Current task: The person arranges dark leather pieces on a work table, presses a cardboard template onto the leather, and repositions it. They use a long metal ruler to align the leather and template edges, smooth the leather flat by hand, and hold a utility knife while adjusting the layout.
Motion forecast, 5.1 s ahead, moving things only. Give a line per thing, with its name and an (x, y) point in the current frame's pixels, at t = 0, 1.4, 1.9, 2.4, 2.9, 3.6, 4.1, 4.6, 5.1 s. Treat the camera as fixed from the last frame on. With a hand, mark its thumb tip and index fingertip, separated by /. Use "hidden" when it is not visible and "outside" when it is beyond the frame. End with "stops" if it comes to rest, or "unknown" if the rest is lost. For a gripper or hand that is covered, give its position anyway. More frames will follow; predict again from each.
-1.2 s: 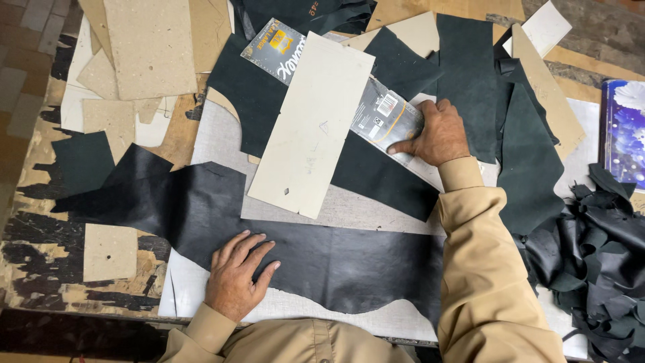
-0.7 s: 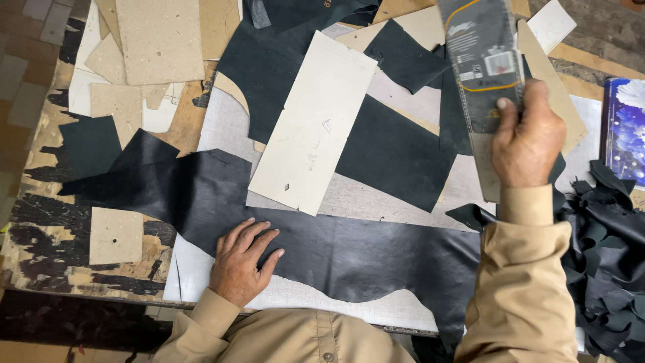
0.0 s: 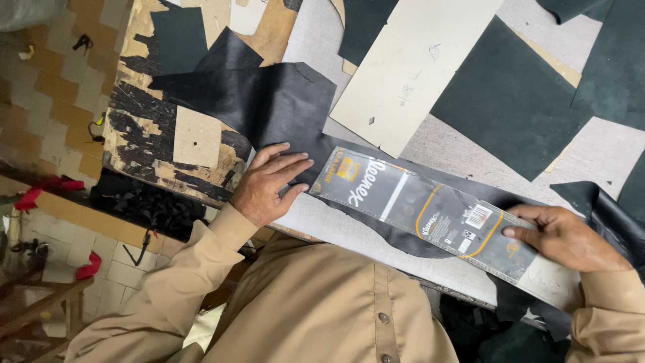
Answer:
long Kleenex-printed cardboard template: (443, 218) (409, 198) (414, 202) (375, 183) (411, 199) (416, 201) (403, 191) (372, 186) (378, 189)
left hand: (303, 186)/(309, 162) (279, 185)/(283, 168) (281, 184)/(285, 168) (269, 174)/(272, 160) (271, 144)/(272, 155) (252, 166)/(257, 152) (262, 149)/(267, 158) (289, 166)/(276, 150) (303, 192)/(278, 168)
right hand: (504, 230)/(498, 223) (536, 279)/(545, 272) (532, 280)/(540, 274) (554, 299)/(610, 316) (548, 285)/(607, 296) (569, 310)/(603, 306) (542, 284)/(560, 276) (574, 283)/(582, 274) (590, 268)/(604, 261)

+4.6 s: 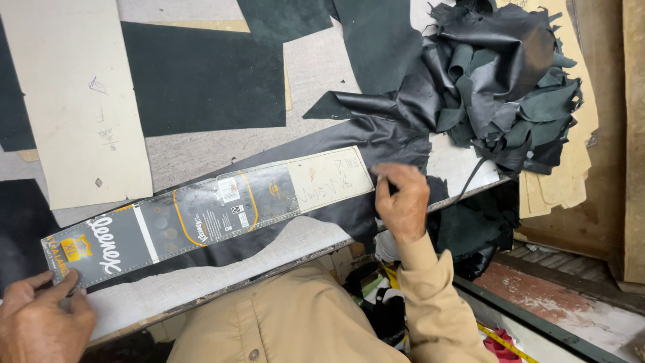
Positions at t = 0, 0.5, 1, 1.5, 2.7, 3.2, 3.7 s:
long Kleenex-printed cardboard template: (214, 215) (211, 216) (210, 217) (200, 223) (223, 209) (217, 213) (205, 218)
long shiny black leather piece: (149, 252) (148, 253) (146, 249) (146, 252) (165, 250) stops
left hand: (95, 268)/(77, 263) (128, 280)/(75, 283) (111, 285)/(128, 275) (119, 275)/(74, 280) (131, 269)/(85, 270) (150, 267)/(125, 254) (154, 266)/(121, 256)
right hand: (380, 176)/(377, 165) (381, 156)/(377, 145) (434, 105)/(443, 105) (376, 163)/(381, 159) (391, 168)/(417, 141) unknown

